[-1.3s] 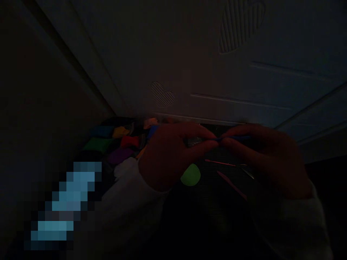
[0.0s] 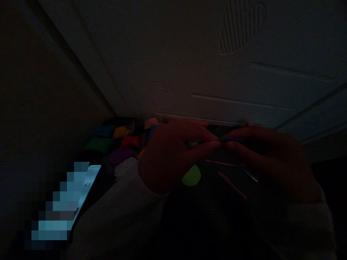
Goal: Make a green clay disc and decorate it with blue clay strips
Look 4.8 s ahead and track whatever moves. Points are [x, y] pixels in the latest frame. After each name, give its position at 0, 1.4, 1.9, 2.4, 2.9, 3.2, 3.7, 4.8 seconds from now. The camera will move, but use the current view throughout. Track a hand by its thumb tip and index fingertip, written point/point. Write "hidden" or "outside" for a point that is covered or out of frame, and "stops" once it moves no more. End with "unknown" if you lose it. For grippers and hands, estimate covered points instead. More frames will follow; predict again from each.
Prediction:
blue clay strip: [226, 139] [220, 138] [197, 164] [191, 174] [189, 172] [189, 172] [189, 173] [187, 171]
left hand: [219, 145]/[221, 146] [209, 143]/[205, 138] [194, 159]/[197, 157] [187, 168]/[185, 166] [186, 167]/[187, 167] [185, 167]/[188, 164] [187, 168]/[188, 166] [181, 164]/[184, 163]
right hand: [228, 148]/[224, 140] [231, 144]/[227, 136] [201, 171]/[201, 161] [194, 186]/[192, 175] [197, 185]/[190, 177] [196, 183]/[191, 180] [197, 182]/[191, 178] [195, 178]/[190, 175]

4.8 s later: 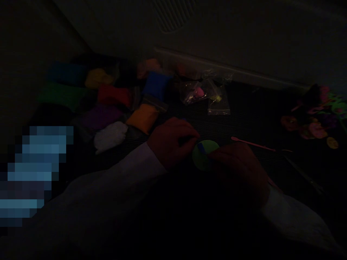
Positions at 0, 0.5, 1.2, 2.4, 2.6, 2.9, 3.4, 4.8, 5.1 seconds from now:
left hand: [195, 140]/[200, 138] [196, 141]/[200, 138] [195, 140]/[199, 137] [195, 140]/[199, 138] [196, 141]/[199, 138] [196, 142]/[198, 140] [197, 145]/[199, 142] [200, 147]/[200, 142] [200, 147]/[200, 143]
right hand: [216, 164]/[209, 159] [216, 161]/[213, 154] [215, 160]/[212, 154] [215, 159]/[212, 155] [214, 157]/[210, 154] [213, 159]/[209, 156] [211, 162]/[206, 158] [207, 170]/[206, 163] [208, 170]/[208, 167]

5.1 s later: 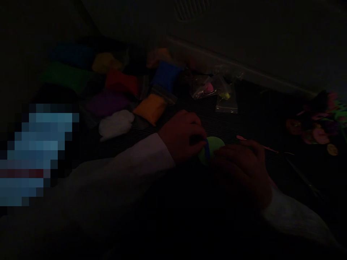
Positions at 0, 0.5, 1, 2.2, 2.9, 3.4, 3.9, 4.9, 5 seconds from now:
left hand: [206, 143]/[206, 139] [207, 147]/[207, 139] [208, 152]/[206, 139] [208, 148]/[207, 139] [209, 151]/[206, 140] [210, 150]/[206, 139] [208, 144]/[206, 139] [203, 141]/[203, 140] [203, 141]/[203, 140]
right hand: [213, 166]/[213, 162] [213, 166]/[212, 161] [214, 166]/[210, 162] [210, 165]/[207, 160] [216, 164]/[208, 164] [217, 166]/[208, 166] [216, 165]/[207, 164] [217, 158]/[211, 148] [217, 157]/[210, 145]

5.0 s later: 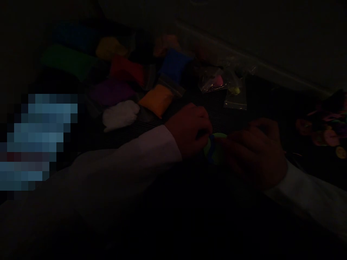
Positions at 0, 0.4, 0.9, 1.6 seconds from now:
right hand: [224, 153]/[218, 141] [224, 151]/[217, 138] [216, 168]/[217, 157] [221, 160]/[218, 153]

